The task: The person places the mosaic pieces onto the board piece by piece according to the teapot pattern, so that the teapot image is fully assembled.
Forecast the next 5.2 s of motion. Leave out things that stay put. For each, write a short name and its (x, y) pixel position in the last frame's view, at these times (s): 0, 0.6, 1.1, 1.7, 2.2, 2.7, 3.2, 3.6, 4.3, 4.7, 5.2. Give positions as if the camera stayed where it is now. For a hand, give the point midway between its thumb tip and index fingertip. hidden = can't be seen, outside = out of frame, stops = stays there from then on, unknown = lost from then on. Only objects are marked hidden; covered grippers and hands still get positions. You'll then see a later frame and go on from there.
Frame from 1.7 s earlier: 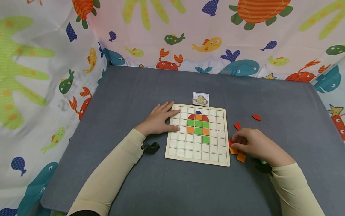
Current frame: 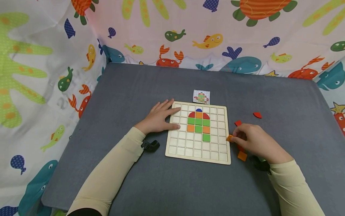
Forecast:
orange square tile: (230, 139) (218, 132) (201, 134) (198, 137) stops
green square tile: hidden hidden hidden (250, 145) (250, 145) (250, 145) (250, 145) (250, 145) (248, 145) (248, 146) (241, 141)
right hand: (233, 140) (220, 132) (205, 133) (199, 137) (199, 137) (212, 131) (229, 130) (240, 136) (248, 148) (248, 149) (241, 142)

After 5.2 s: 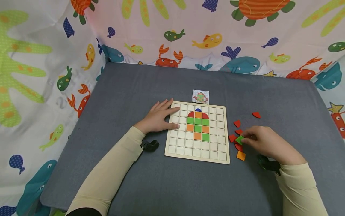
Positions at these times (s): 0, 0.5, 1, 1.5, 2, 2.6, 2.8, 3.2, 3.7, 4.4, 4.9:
green square tile: (240, 140) (219, 135) (200, 132) (190, 133) stops
right hand: (240, 142) (220, 136) (202, 134) (191, 134) (190, 135) (190, 135) (190, 134) (191, 135) (207, 129) (229, 130) (243, 136)

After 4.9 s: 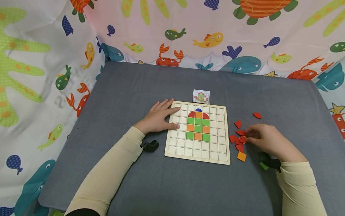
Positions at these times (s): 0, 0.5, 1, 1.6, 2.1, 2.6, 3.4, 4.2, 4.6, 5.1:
orange square tile: (244, 142) (245, 138) (247, 138) (250, 133) (228, 133) (210, 138) (205, 145) stops
right hand: (244, 137) (242, 139) (246, 140) (249, 135) (229, 136) (212, 140) (206, 147) (207, 146) (217, 142) (242, 144)

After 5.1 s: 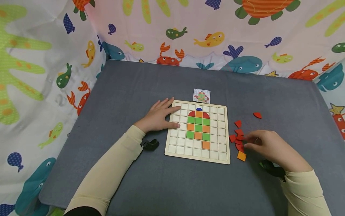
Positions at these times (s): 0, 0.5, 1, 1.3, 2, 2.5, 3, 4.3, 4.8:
green square tile: (264, 165) (264, 165) (262, 162) (255, 158) (229, 144) (208, 139) (198, 143) stops
right hand: (242, 144) (257, 156) (260, 161) (253, 158) (231, 145) (211, 140) (201, 144) (211, 142) (229, 145)

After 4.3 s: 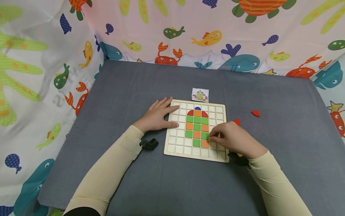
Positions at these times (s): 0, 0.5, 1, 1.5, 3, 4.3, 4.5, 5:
orange square tile: (240, 154) (240, 154) (240, 153) (239, 155) (190, 140) stops
right hand: (210, 140) (228, 143) (241, 156) (241, 156) (192, 141) (193, 142) (199, 135) (227, 120)

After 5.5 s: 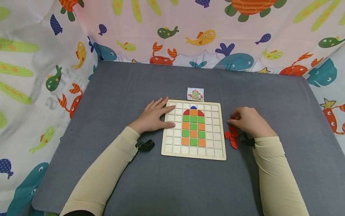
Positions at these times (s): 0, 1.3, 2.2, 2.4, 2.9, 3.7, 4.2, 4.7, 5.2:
red quarter-circle tile: (233, 118) (213, 119) (208, 120) stops
red quarter-circle tile: (250, 111) (250, 111) (250, 111) (250, 111) (250, 111) (250, 111) (249, 111) (232, 117) (219, 125)
right hand: (229, 120) (212, 121) (208, 121) (209, 122) (233, 114) (246, 112) (246, 112) (231, 117) (220, 125)

